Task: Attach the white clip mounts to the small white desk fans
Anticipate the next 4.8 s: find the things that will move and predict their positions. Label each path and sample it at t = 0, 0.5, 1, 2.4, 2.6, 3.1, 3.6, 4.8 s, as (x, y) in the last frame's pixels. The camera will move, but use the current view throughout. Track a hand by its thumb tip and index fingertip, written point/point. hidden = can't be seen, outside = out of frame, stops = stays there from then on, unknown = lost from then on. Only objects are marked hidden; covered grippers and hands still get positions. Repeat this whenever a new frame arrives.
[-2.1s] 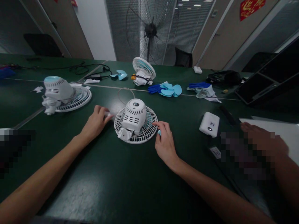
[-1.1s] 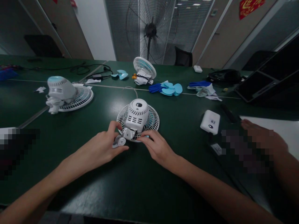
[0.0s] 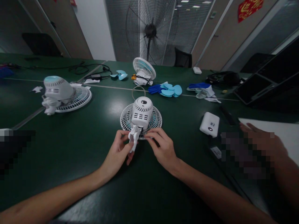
white desk fan with black motor label: (142, 116) (142, 116) (142, 116) (142, 117) (143, 116) (149, 117) stops
white clip mount: (134, 138) (133, 136) (140, 138) (137, 139) stops
light blue knob screw: hidden (153, 134) (151, 130) (144, 134) stops
left hand: (136, 139)/(131, 136) (134, 136)/(131, 134) (139, 144)/(136, 134) (140, 148)/(134, 135) (139, 147)/(136, 134) (141, 147)/(139, 134) (141, 148)/(138, 134) (141, 147)/(136, 134)
right hand: (149, 137)/(144, 137) (150, 135)/(149, 133) (153, 132)/(155, 132) (147, 139)/(142, 131) (147, 140)/(142, 132) (148, 139)/(149, 137) (149, 137)/(148, 136) (149, 139)/(147, 135)

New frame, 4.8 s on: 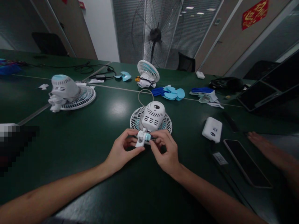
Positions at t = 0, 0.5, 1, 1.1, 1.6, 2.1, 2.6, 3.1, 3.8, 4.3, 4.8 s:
left hand: (144, 149)/(139, 136) (144, 149)/(139, 136) (143, 148)/(139, 135) (143, 147)/(139, 136) (143, 147)/(138, 136) (143, 146)/(138, 137) (143, 147)/(141, 140) (142, 147)/(140, 142) (143, 149)/(137, 146) stops

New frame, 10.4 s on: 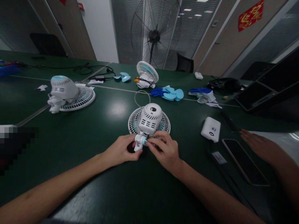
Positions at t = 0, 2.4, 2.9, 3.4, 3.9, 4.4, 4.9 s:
white desk fan with black motor label: (150, 121) (115, 87) stops
white desk fan with blue motor cap: (70, 94) (70, 94) (70, 94) (72, 94) (92, 116) (148, 117) (150, 116)
white clip mount: (138, 142) (110, 94) stops
white clip mount: (54, 108) hidden hidden (56, 106) (92, 130) (146, 131) (135, 138)
light blue knob screw: (144, 141) (114, 93) stops
white knob screw: hidden hidden hidden (73, 109) (109, 131) (165, 134) (164, 133)
left hand: (140, 152)/(136, 149) (79, 105)/(74, 96) (65, 102)/(59, 108) (64, 106)/(51, 100) (96, 129)/(86, 126) (148, 132)/(144, 130) (132, 143)/(135, 135)

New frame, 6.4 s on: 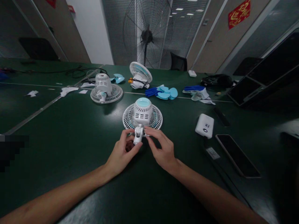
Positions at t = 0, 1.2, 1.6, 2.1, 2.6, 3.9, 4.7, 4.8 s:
left hand: (140, 143)/(136, 133) (141, 144)/(136, 132) (140, 142)/(135, 134) (139, 141)/(135, 133) (138, 138)/(135, 134) stops
right hand: (150, 137)/(145, 131) (147, 133)/(145, 134) (146, 135)/(144, 131) (144, 137)/(143, 129) (144, 135)/(142, 133) (147, 135)/(144, 132) stops

